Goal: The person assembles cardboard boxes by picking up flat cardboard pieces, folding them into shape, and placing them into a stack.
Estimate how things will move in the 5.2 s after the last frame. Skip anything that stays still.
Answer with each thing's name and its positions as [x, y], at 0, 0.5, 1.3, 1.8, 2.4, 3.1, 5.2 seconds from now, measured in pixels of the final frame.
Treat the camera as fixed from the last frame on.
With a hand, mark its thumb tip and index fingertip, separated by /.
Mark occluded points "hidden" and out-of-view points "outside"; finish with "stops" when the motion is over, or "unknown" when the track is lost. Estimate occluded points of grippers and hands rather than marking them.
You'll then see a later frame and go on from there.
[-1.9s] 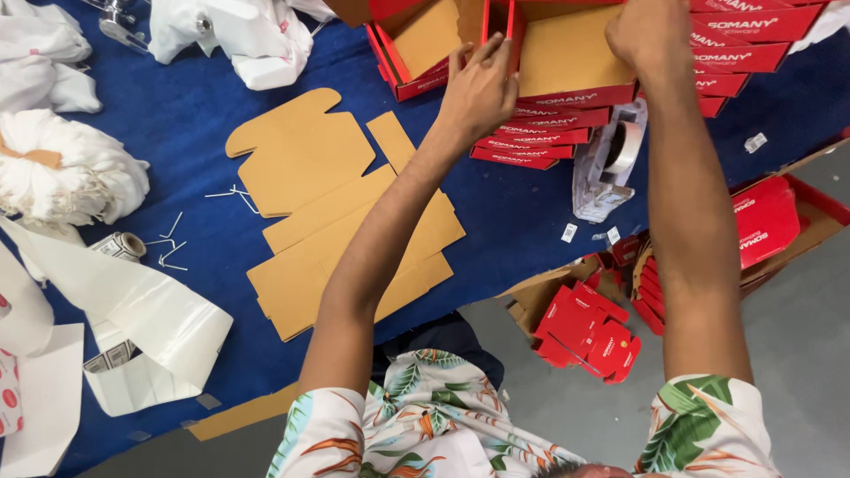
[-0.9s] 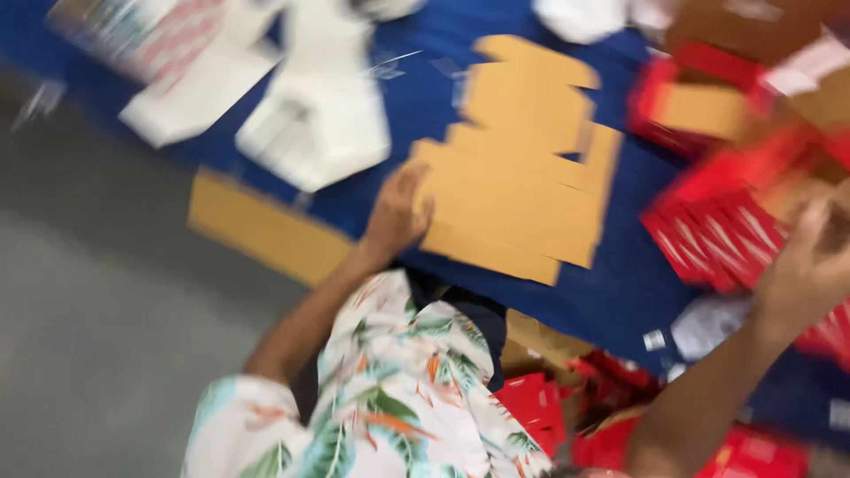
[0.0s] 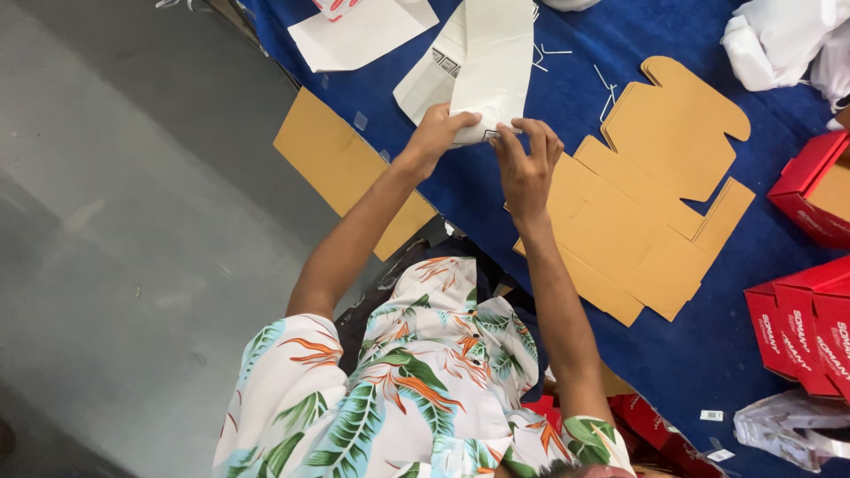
long white label backing strip: [485, 77] [470, 76] [462, 56] stops
small white barcode sticker: [493, 135] [495, 162] [658, 120] [660, 110] [665, 103] stops
small silver Allen key: [517, 48] [517, 48] [517, 48] [517, 48] [517, 48] [544, 41] [700, 163]
left hand: [475, 116]/[482, 119] [471, 97]/[467, 88] [571, 157]/[567, 129] [568, 149]/[565, 125] [564, 140]/[564, 124] [540, 37]/[540, 33] [651, 189]/[656, 163]
right hand: [492, 142]/[500, 128] [519, 165]/[523, 164] [669, 107]/[682, 106] [685, 95]/[697, 84] [686, 177]/[704, 165] [666, 212]/[683, 207] [806, 465]/[803, 454]

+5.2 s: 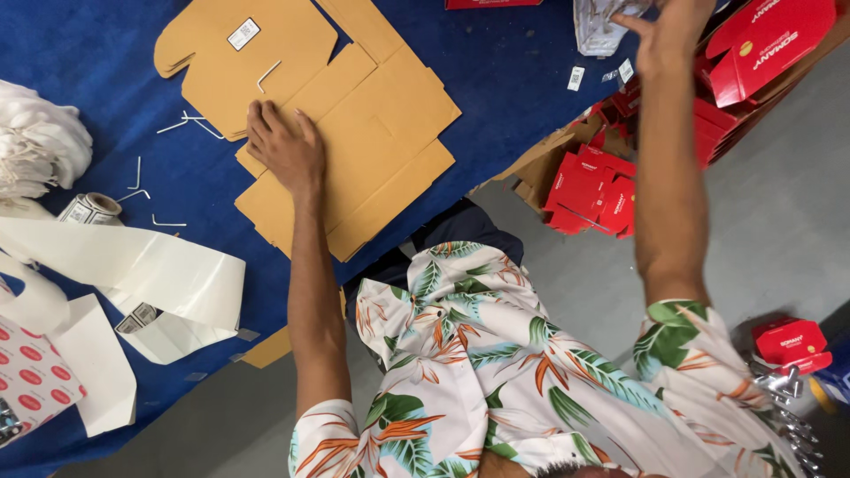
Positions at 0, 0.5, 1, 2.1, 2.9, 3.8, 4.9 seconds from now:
brown and red folding cardboard box: [332, 119] [332, 119] [332, 119] [332, 119] [332, 119] [313, 114] [314, 112]
small white barcode sticker: [243, 35] [243, 35] [243, 35] [243, 35] [243, 35] [243, 35] [295, 52]
small silver Allen key: [267, 74] [267, 74] [267, 74] [230, 69] [241, 62] [241, 62] [285, 88]
piece of clear tape: hidden [605, 53] [506, 64] [248, 72] [247, 71] [247, 71] hidden
left hand: [298, 113]/[268, 104] [298, 109]/[269, 98] [314, 98]/[296, 85] [220, 62]/[188, 53] [206, 60]/[156, 42] [260, 142]/[222, 126] [307, 213]/[232, 147]
right hand: outside [616, 32]/[612, 41] [526, 75]/[503, 80] [233, 71]/[253, 50] [242, 96]/[237, 44] [355, 212]/[332, 180] [357, 142]/[347, 139]

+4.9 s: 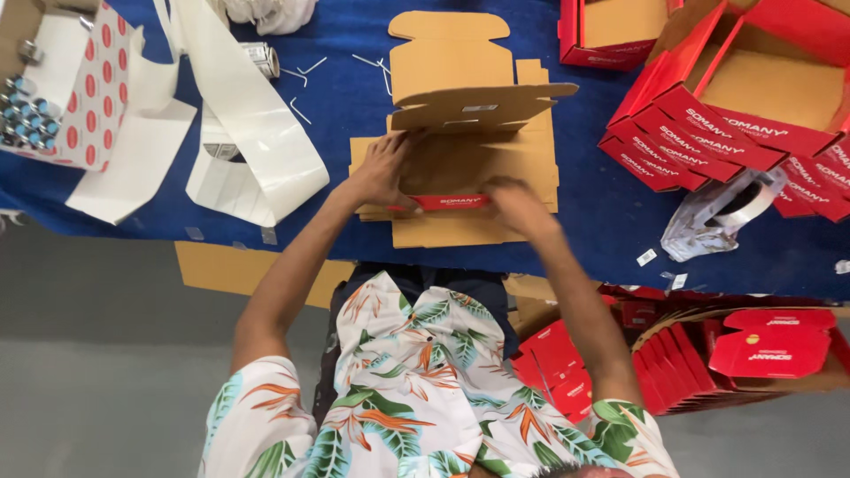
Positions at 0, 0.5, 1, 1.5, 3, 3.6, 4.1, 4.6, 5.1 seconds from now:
brown and red folding cardboard box: [462, 153] [464, 157] [465, 160] [462, 158] [491, 133] [484, 132] [472, 147] [464, 153] [470, 151]
small white barcode sticker: [479, 108] [486, 113] hidden hidden [517, 68] [520, 56] [509, 76] [481, 90] [498, 77]
small silver Allen key: [461, 122] hidden hidden hidden [481, 99] [482, 100] [483, 100] [469, 108] [478, 97]
left hand: [421, 213]/[422, 128] [421, 207]/[423, 128] [424, 204]/[425, 126] [429, 202]/[425, 124] [431, 208]/[421, 131] [442, 212]/[431, 131] [448, 199]/[442, 115] [455, 203]/[438, 125] [430, 129]/[426, 131]
right hand: [492, 199]/[485, 191] [516, 190]/[505, 184] [535, 126]/[537, 111] [538, 131]/[525, 133] [514, 108]/[523, 106] [479, 164]/[487, 163] [496, 152]/[511, 143] [515, 153]/[522, 130] [510, 131]/[522, 122]

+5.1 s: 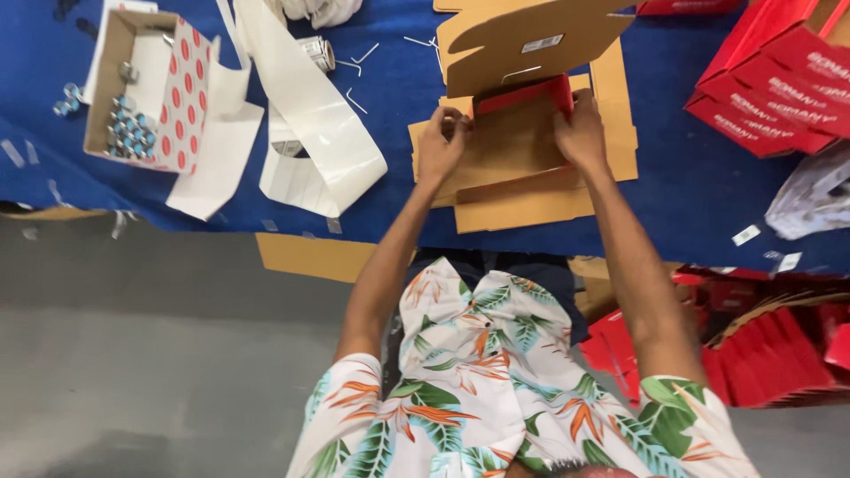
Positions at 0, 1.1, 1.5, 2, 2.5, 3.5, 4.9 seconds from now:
brown and red folding cardboard box: [515, 130] [524, 129] [522, 133] [532, 121] [530, 120] outside outside
small white barcode sticker: [542, 44] [550, 46] [548, 50] [557, 22] hidden hidden hidden
small silver Allen key: [521, 72] [524, 75] [528, 77] [535, 60] [541, 56] hidden hidden
left hand: [468, 119]/[464, 120] [455, 140]/[436, 108] [448, 102]/[458, 111] [502, 128]/[481, 110] [496, 125]/[480, 107] outside outside
right hand: [558, 108]/[572, 96] [481, 162]/[471, 134] [480, 161]/[484, 131] [520, 96]/[497, 102] [564, 140]/[587, 118] outside outside

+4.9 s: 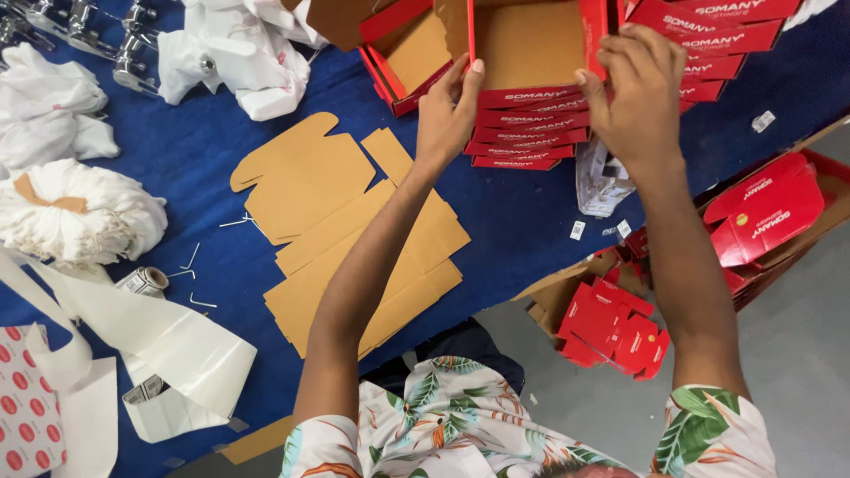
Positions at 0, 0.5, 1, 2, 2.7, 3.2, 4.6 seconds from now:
brown and red folding cardboard box: [534, 46] [506, 78] stops
long white label backing strip: [173, 345] [173, 345] [173, 345] [214, 332] [184, 341] [190, 325] [156, 379]
small white barcode sticker: hidden hidden hidden hidden [234, 360] [223, 379] [304, 177]
left hand: [476, 66]/[464, 56] [438, 122]/[426, 107] [328, 273]/[283, 256] [253, 380]/[232, 372] [187, 370]/[216, 356] [184, 361]/[200, 345] [286, 286]/[263, 281]
right hand: [581, 78]/[603, 67] [565, 88]/[569, 87] [386, 299]/[383, 255] [315, 328]/[310, 310] [219, 387]/[197, 381] [213, 399]/[206, 400] [300, 171]/[288, 156]

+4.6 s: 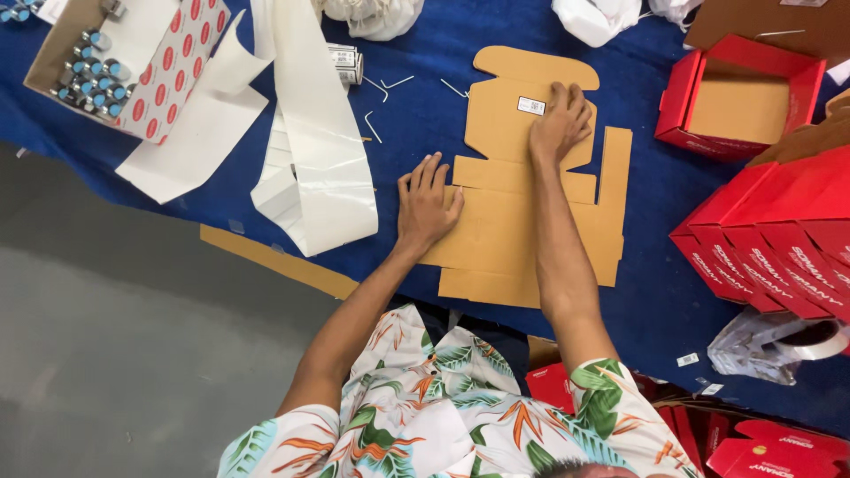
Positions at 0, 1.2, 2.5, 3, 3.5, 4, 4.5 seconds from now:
small white barcode sticker: [531, 106] [516, 75] stops
small silver Allen key: hidden [374, 71] [501, 106] stops
piece of clear tape: hidden hidden hidden [767, 358] [753, 365] [689, 359] [595, 229]
left hand: [458, 190]/[445, 166] [403, 90]/[394, 91] [513, 158]/[509, 134] [512, 160]/[508, 136] [521, 156]/[515, 134] [523, 156]/[520, 134] [588, 219]/[584, 212]
right hand: [547, 106]/[555, 83] [581, 214]/[585, 207] [803, 391]/[796, 390] [783, 358]/[773, 353] [760, 378]/[756, 376] [728, 349]/[712, 347] [593, 245]/[584, 236]

